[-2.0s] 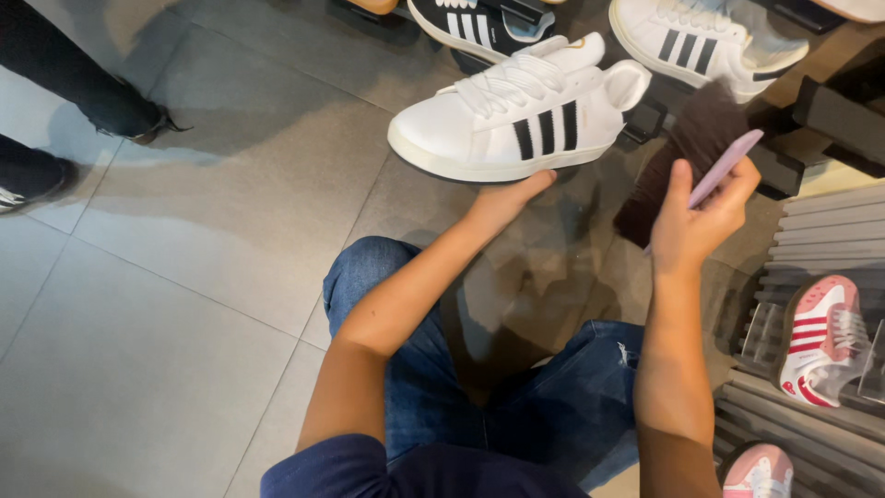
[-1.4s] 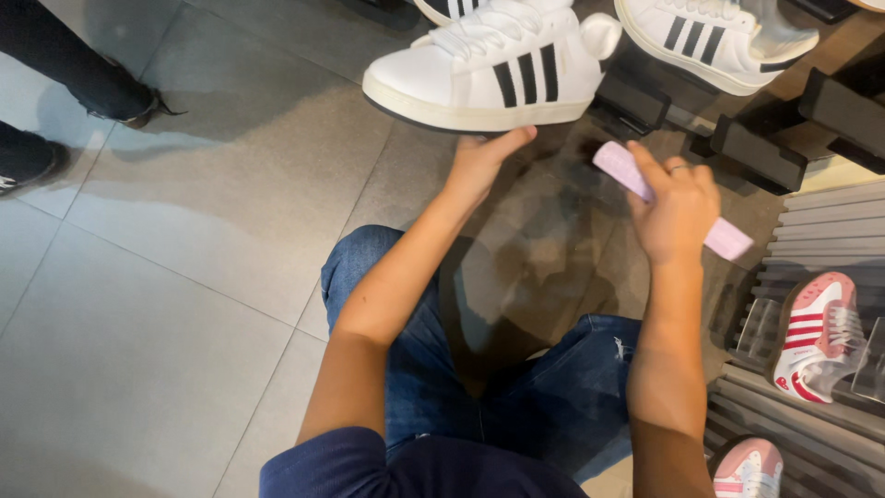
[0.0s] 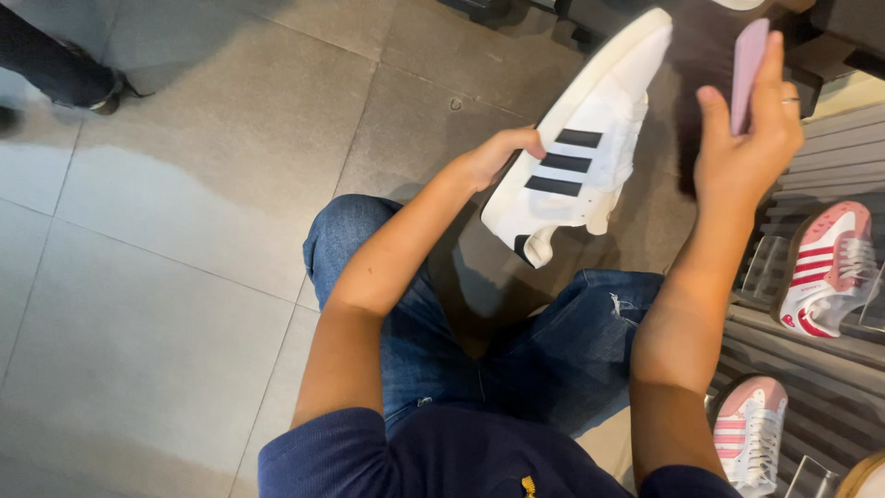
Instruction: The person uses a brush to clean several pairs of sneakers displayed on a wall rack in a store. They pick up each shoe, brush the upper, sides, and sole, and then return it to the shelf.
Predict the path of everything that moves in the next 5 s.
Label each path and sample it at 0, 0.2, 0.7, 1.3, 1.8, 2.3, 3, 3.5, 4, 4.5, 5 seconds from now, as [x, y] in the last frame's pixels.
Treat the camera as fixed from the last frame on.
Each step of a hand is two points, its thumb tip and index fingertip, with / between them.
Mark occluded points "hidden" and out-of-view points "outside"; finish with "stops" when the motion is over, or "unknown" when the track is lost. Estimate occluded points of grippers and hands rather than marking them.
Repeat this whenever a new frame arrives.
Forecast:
white sneaker with black stripes: [578, 145] [580, 136] [572, 134] [547, 112] [536, 102] [489, 84] [489, 84] [464, 73] [468, 74] [444, 73] [460, 79]
lilac brush with dark bristles: [726, 90] [794, 84] [766, 89] [660, 91] [703, 89] [671, 113] [664, 145] [690, 128] [533, 138] [591, 122] [584, 127]
left hand: [542, 160]/[565, 158] [528, 158]/[558, 148] [533, 127]/[561, 141] [527, 83]/[548, 86] [503, 64]/[537, 66] [411, 48]/[453, 24] [433, 61]/[442, 41] [405, 50]/[382, 14] [410, 55]/[393, 40] [373, 74]/[410, 41] [385, 69]/[424, 36]
right hand: [704, 95]/[780, 47] [790, 84]/[873, 56] [766, 97]/[843, 63] [648, 114]/[681, 63] [692, 95]/[727, 53] [656, 124]/[673, 87] [637, 161]/[630, 121] [666, 147]/[660, 86] [551, 158]/[540, 129] [571, 150]/[640, 96] [578, 153]/[627, 98]

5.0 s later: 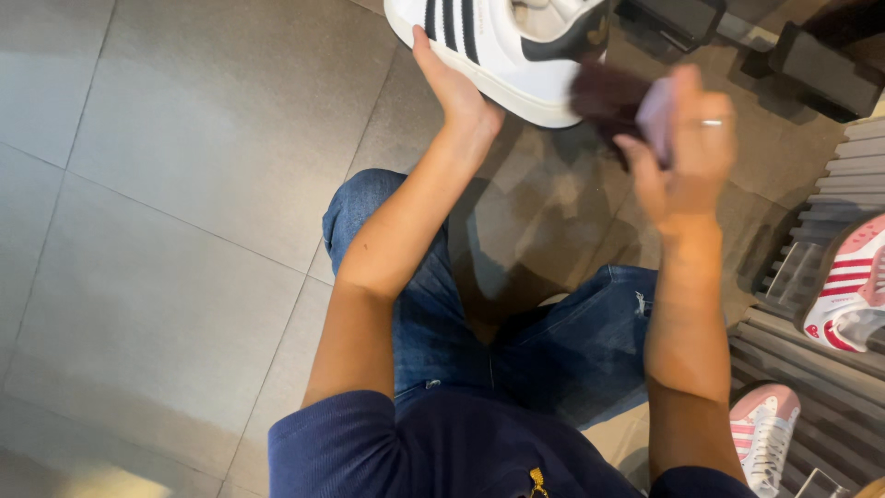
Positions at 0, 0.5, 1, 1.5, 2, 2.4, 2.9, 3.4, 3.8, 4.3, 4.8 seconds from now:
white sneaker with black stripes: [498, 48] [548, 61] [581, 64] stops
lilac brush with dark bristles: [633, 111] [722, 96] [668, 122] [661, 122] [657, 125] stops
left hand: [418, 31]/outside [474, 28]/[519, 11] [518, 26]/[566, 20] [519, 23]/[566, 20] [518, 22]/[557, 20] [516, 23]/[558, 24] [516, 17]/[560, 30] stops
right hand: [622, 139]/[688, 82] [725, 92]/[803, 38] [665, 106]/[670, 70] [660, 107]/[665, 65] [657, 108]/[661, 68] [656, 109]/[656, 72] [660, 101]/[665, 72] [660, 102]/[663, 80] stops

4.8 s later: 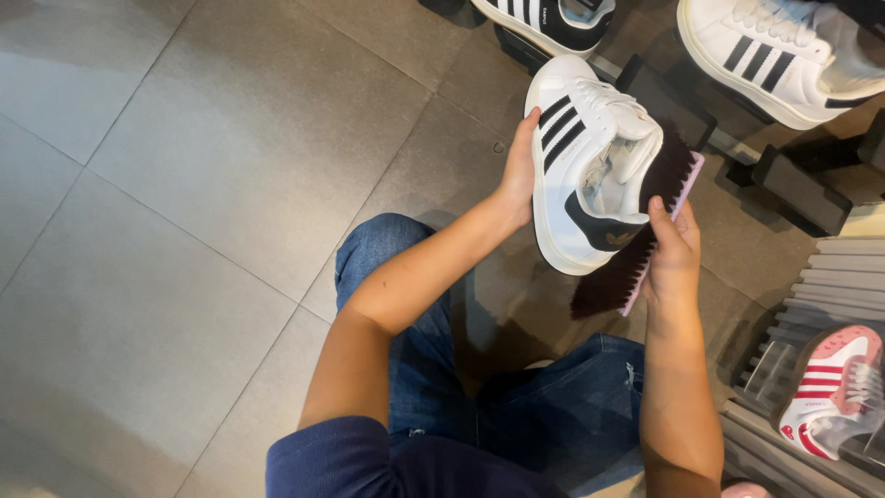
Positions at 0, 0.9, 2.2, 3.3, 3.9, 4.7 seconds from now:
white sneaker with black stripes: [590, 163] [589, 162] [588, 162] [674, 141] [702, 116] [696, 103]
lilac brush with dark bristles: [653, 224] [651, 223] [647, 223] [716, 219] [730, 189] [730, 171]
left hand: [543, 107]/[581, 125] [545, 103]/[581, 122] [540, 106]/[580, 121] [675, 153]/[626, 106] [694, 128]/[644, 66] [686, 106]/[637, 56]
right hand: [659, 200]/[659, 184] [658, 201]/[658, 185] [656, 202]/[659, 185] [784, 205]/[747, 193] [807, 183]/[771, 166] [798, 164]/[766, 147]

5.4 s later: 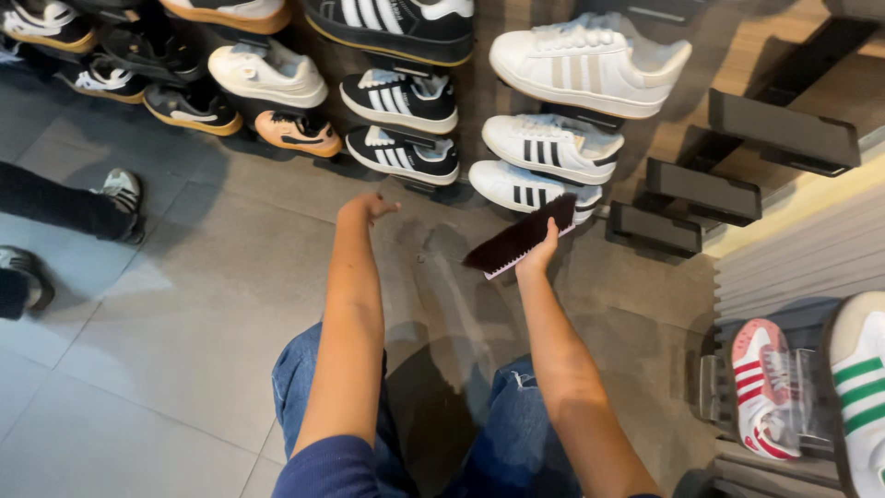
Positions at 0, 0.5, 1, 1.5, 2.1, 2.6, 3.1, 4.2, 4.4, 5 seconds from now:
lilac brush with dark bristles: [521, 238] [438, 205] [428, 195] [415, 176] [410, 199] [376, 203] [333, 235] [371, 198] [373, 183] [348, 200]
black sneaker with white stripes: [402, 155] [402, 155] [402, 155] [392, 156] [386, 173] [314, 171] [273, 202] [340, 245] [337, 248] [331, 264]
left hand: [410, 211]/[386, 206] [350, 156]/[348, 159] [356, 146]/[340, 131] [354, 147]/[328, 137] [341, 165]/[317, 154] [249, 179]/[231, 159] [201, 199]/[228, 188] [266, 209]/[287, 210] [262, 211]/[283, 220] [266, 224]/[282, 237]
right hand: [553, 214]/[541, 215] [473, 178]/[471, 175] [457, 168]/[457, 165] [442, 154]/[443, 147] [438, 168]/[436, 168] [395, 171]/[396, 171] [336, 201]/[336, 226] [366, 189]/[372, 165] [373, 171]/[380, 166] [348, 201]/[347, 166]

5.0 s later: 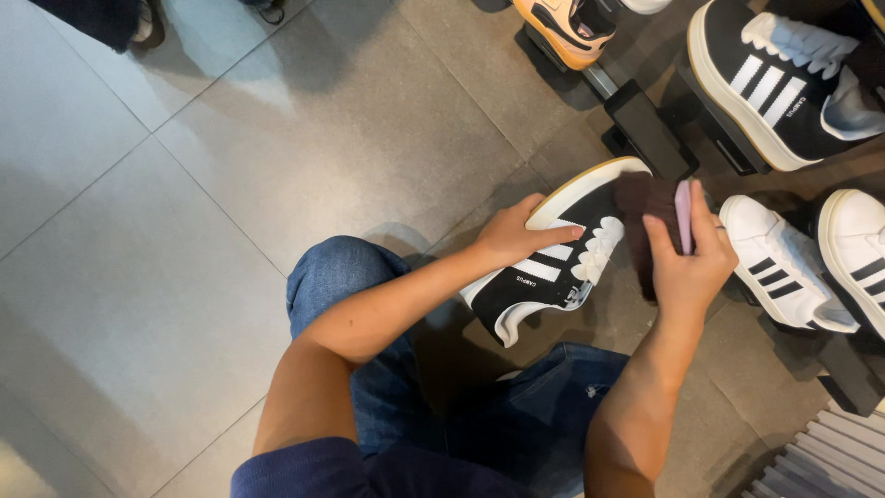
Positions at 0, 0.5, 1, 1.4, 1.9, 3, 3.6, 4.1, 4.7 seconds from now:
lilac brush with dark bristles: [660, 228] [686, 233] [683, 232] [651, 220] [715, 230] [634, 220] [657, 219] [674, 225] [696, 214]
black sneaker with white stripes: [553, 252] [553, 247] [549, 236] [550, 246] [548, 251] [547, 263] [561, 266] [558, 281] [560, 273]
left hand: [581, 237]/[559, 233] [575, 229]/[556, 226] [566, 211]/[566, 211] [571, 222]/[560, 215] [574, 239]/[565, 230] [572, 230]/[571, 225] [589, 247]/[584, 231] [596, 271]/[582, 239] [593, 262]/[585, 238]
right hand: [654, 224]/[700, 193] [699, 214]/[712, 198] [812, 268]/[747, 183] [655, 217]/[687, 191] [704, 212]/[757, 203] [612, 265]/[655, 207] [676, 225]/[698, 209] [672, 235]/[718, 212] [694, 220]/[741, 209]

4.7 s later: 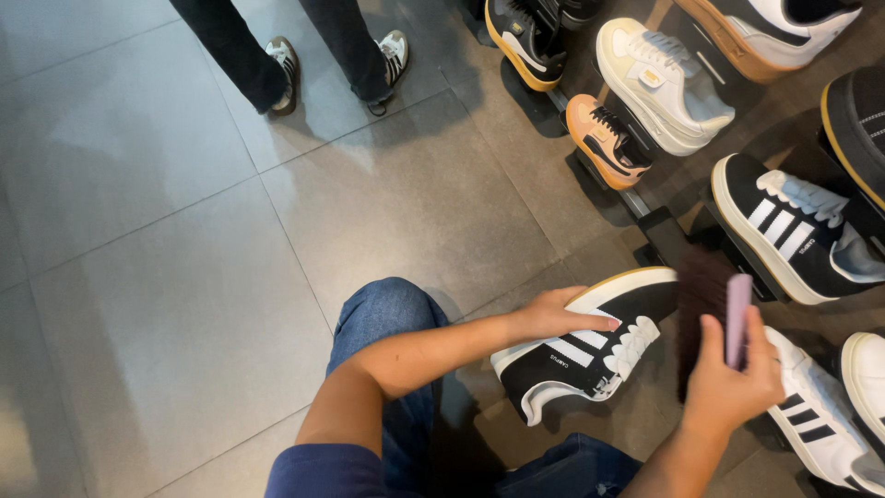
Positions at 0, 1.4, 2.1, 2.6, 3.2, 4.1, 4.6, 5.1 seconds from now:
lilac brush with dark bristles: [715, 318] [733, 325] [702, 335] [700, 323] [689, 336] [677, 323] [712, 318] [637, 281]
black sneaker with white stripes: [586, 343] [593, 337] [591, 336] [593, 334] [596, 314] [597, 309] [593, 261] [601, 258]
left hand: [618, 331]/[612, 317] [616, 327]/[608, 315] [619, 329]/[614, 313] [618, 325]/[616, 308] [598, 283]/[602, 282] [596, 281]/[593, 281] [570, 227]/[578, 238] [610, 294]/[575, 254]
right hand: [713, 324]/[755, 319] [730, 333]/[775, 330] [709, 335]/[745, 322] [715, 328]/[741, 318] [700, 329]/[718, 319] [685, 321]/[700, 310] [714, 326]/[754, 314] [631, 305]/[673, 290]

